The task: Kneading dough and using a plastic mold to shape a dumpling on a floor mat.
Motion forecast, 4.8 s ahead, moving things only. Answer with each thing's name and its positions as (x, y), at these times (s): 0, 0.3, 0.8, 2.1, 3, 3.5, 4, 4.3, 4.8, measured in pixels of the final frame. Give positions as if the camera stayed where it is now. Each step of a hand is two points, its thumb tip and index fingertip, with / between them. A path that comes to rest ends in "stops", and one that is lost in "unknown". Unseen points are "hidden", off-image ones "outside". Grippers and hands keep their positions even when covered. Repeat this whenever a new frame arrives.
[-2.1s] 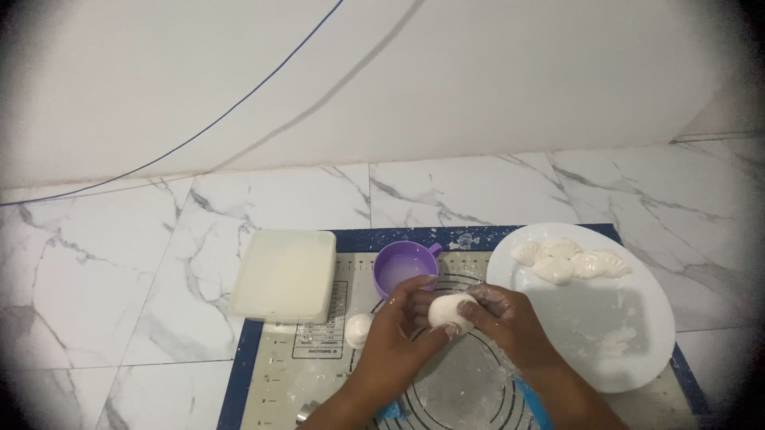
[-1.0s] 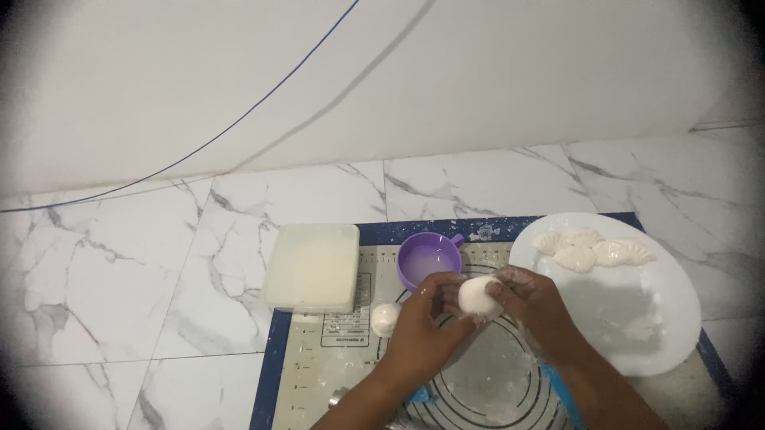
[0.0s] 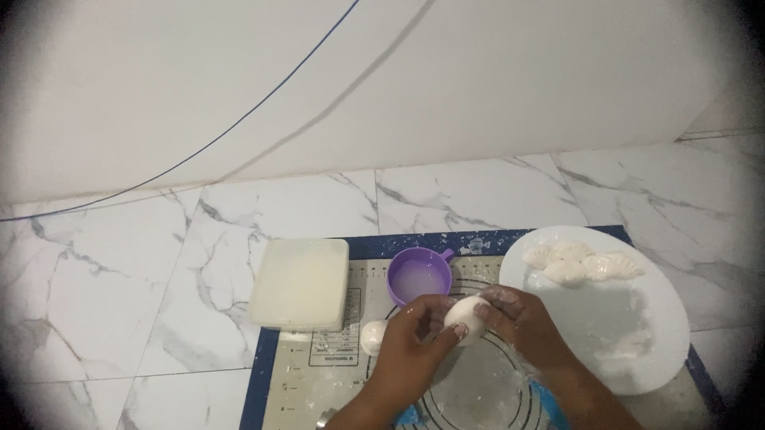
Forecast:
left hand: (459, 334)/(456, 310) (459, 336)/(453, 298) (455, 333)/(451, 293) (453, 332)/(449, 302) (457, 333)/(449, 289) (454, 334)/(455, 298) (457, 335)/(460, 320) (460, 340)/(455, 314) (451, 324)/(442, 291)
right hand: (480, 314)/(473, 308) (479, 316)/(475, 301) (478, 319)/(471, 307) (479, 314)/(468, 308) (474, 317)/(465, 308) (472, 321)/(459, 319) (473, 321)/(459, 310) (482, 311)/(472, 303) (471, 321)/(465, 304)

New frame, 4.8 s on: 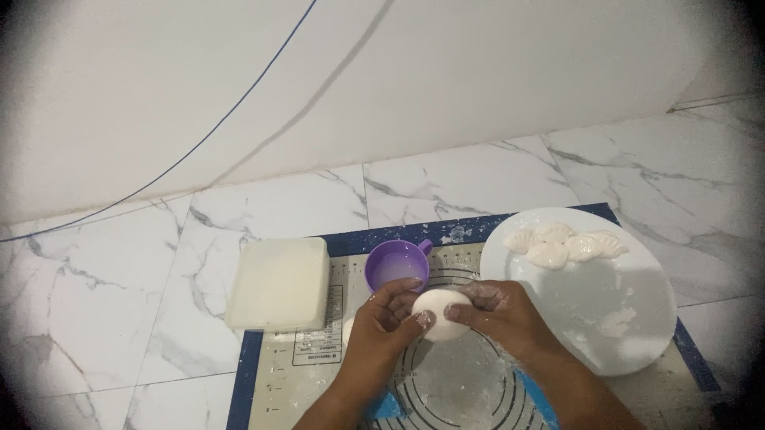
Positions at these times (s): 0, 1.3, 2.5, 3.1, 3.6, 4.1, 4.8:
left hand: (427, 321)/(420, 287) (427, 326)/(431, 304) (426, 327)/(425, 297) (427, 326)/(431, 297) (424, 323)/(429, 302) (426, 324)/(430, 290) (427, 327)/(432, 303)

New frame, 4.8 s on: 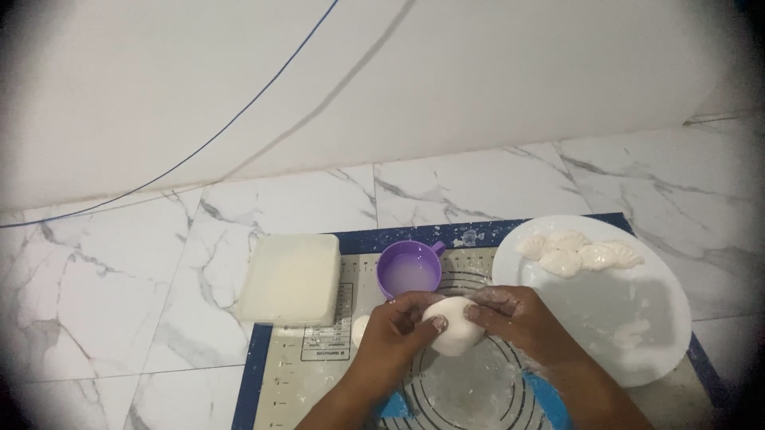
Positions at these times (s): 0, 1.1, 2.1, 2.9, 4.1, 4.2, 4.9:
white dough piece: (453, 325) (459, 319) (476, 350) (467, 363) (464, 357) stops
blue plastic dumpling mold half: (394, 405) (394, 405) (394, 405) (392, 401) (428, 318) (428, 315) (434, 309)
blue plastic dumpling mold half: (547, 400) (547, 400) (547, 400) (547, 400) (515, 371) (498, 324) (469, 305)
left hand: (440, 328)/(445, 305) (442, 354)/(444, 317) (382, 429)/(382, 384) (375, 406)/(382, 369) (418, 326)/(426, 308) (418, 328)/(423, 307) (424, 335)/(428, 309)
right hand: (473, 316)/(461, 306) (479, 320)/(471, 295) (474, 340)/(464, 312) (482, 355)/(465, 322) (514, 372)/(513, 362) (501, 326)/(489, 297) (474, 309)/(463, 281)

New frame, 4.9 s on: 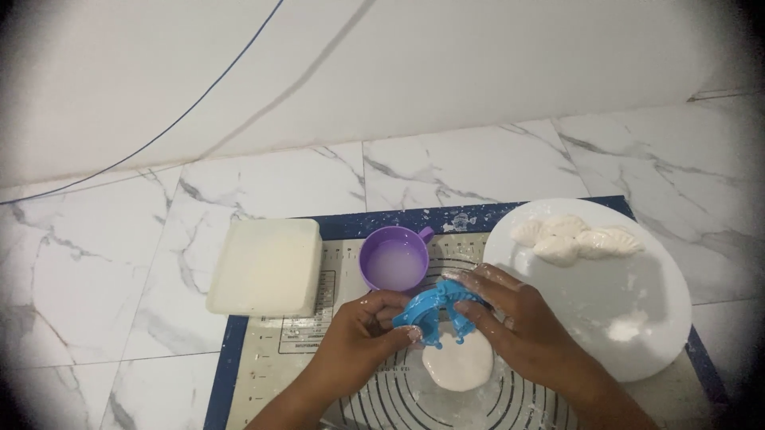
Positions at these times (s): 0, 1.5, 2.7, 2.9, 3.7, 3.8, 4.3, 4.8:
blue plastic dumpling mold half: (421, 314) (415, 312) (391, 281) stops
blue plastic dumpling mold half: (460, 307) (450, 307) (423, 277) stops
left hand: (411, 339)/(416, 310) (410, 331)/(414, 305) (386, 303)/(384, 281) stops
right hand: (464, 311)/(454, 280) (456, 330)/(450, 280) (470, 349)/(455, 322) (467, 346)/(455, 324) (466, 348)/(457, 318) (464, 351)/(456, 322) (460, 343)/(456, 331) (454, 337)/(448, 332)

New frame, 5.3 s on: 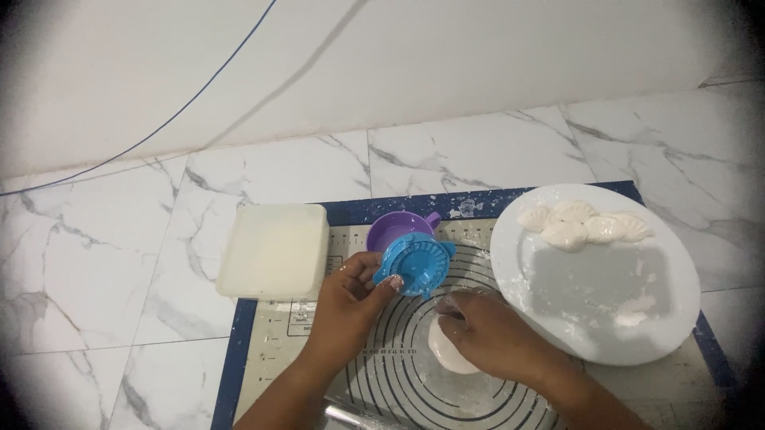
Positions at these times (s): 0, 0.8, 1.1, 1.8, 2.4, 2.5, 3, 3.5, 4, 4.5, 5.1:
white dough piece: (455, 343) (450, 344) (450, 347) (456, 351) (454, 346) (455, 346) (453, 363) (470, 346) (455, 321) (455, 317) (450, 324)
blue plastic dumpling mold half: (400, 265) (401, 265) (400, 264) (399, 264) (399, 268) (400, 267) (401, 267) (404, 273) (431, 297) stops
blue plastic dumpling mold half: (433, 263) (433, 262) (432, 262) (432, 262) (432, 266) (433, 265) (434, 265) (438, 271) (450, 284) (455, 279) (451, 284)
left hand: (396, 286)/(397, 265) (396, 285)/(397, 262) (394, 284)/(397, 263) (394, 285)/(395, 263) (394, 287)/(396, 266) (396, 286)/(397, 265) (395, 285)/(397, 265) (400, 293)/(401, 271) (421, 319)/(435, 304) stops
right hand: (447, 322)/(445, 319) (450, 341)/(440, 311) (461, 346)/(444, 328) (464, 366)/(447, 336) (457, 366)/(442, 339) (459, 366)/(442, 329) (460, 381)/(440, 341) (486, 361)/(470, 325) (470, 322)/(465, 294) (467, 325)/(470, 295) (458, 327)/(455, 287)

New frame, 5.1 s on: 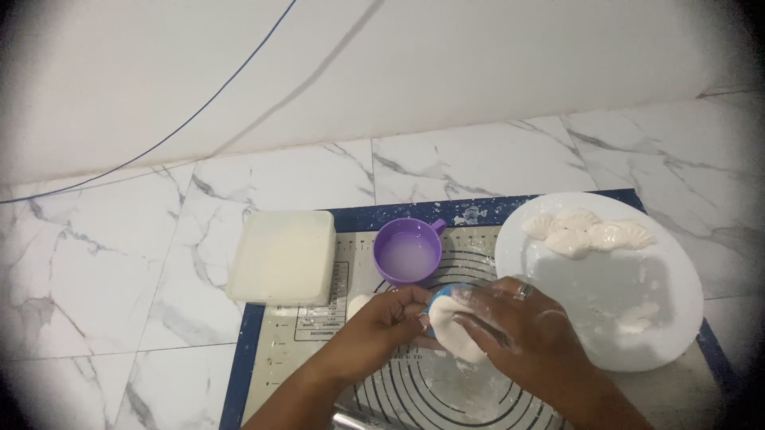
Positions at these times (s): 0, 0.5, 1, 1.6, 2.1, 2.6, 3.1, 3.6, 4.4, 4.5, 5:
white dough piece: (458, 327) (449, 292) (454, 295) (458, 296) (456, 296) (444, 311) (441, 312) (458, 292) stops
blue plastic dumpling mold half: (433, 305) (420, 273) (422, 278) (423, 279) (421, 277) (408, 308) (404, 309) (425, 292) stops
blue plastic dumpling mold half: (457, 289) (465, 264) (463, 266) (458, 265) (457, 264) (440, 280) (436, 280) (456, 259) (455, 265) stops
left hand: (425, 319)/(442, 309) (409, 295)/(426, 283) (413, 296)/(427, 286) (411, 301)/(429, 289) (411, 299)/(427, 285) (438, 335)/(430, 280) (433, 340)/(433, 284) (413, 307)/(428, 281) (427, 330)/(425, 308) (427, 329)/(425, 306) (429, 329)/(428, 300)
right hand: (464, 331)/(461, 291) (467, 306)/(483, 268) (468, 311)/(482, 292) (474, 298)/(489, 278) (472, 297)/(484, 274) (459, 311)/(471, 292) (461, 305)/(469, 286) (474, 280)/(466, 263) (465, 303)/(463, 271) (463, 307)/(461, 271) (460, 323)/(458, 276)

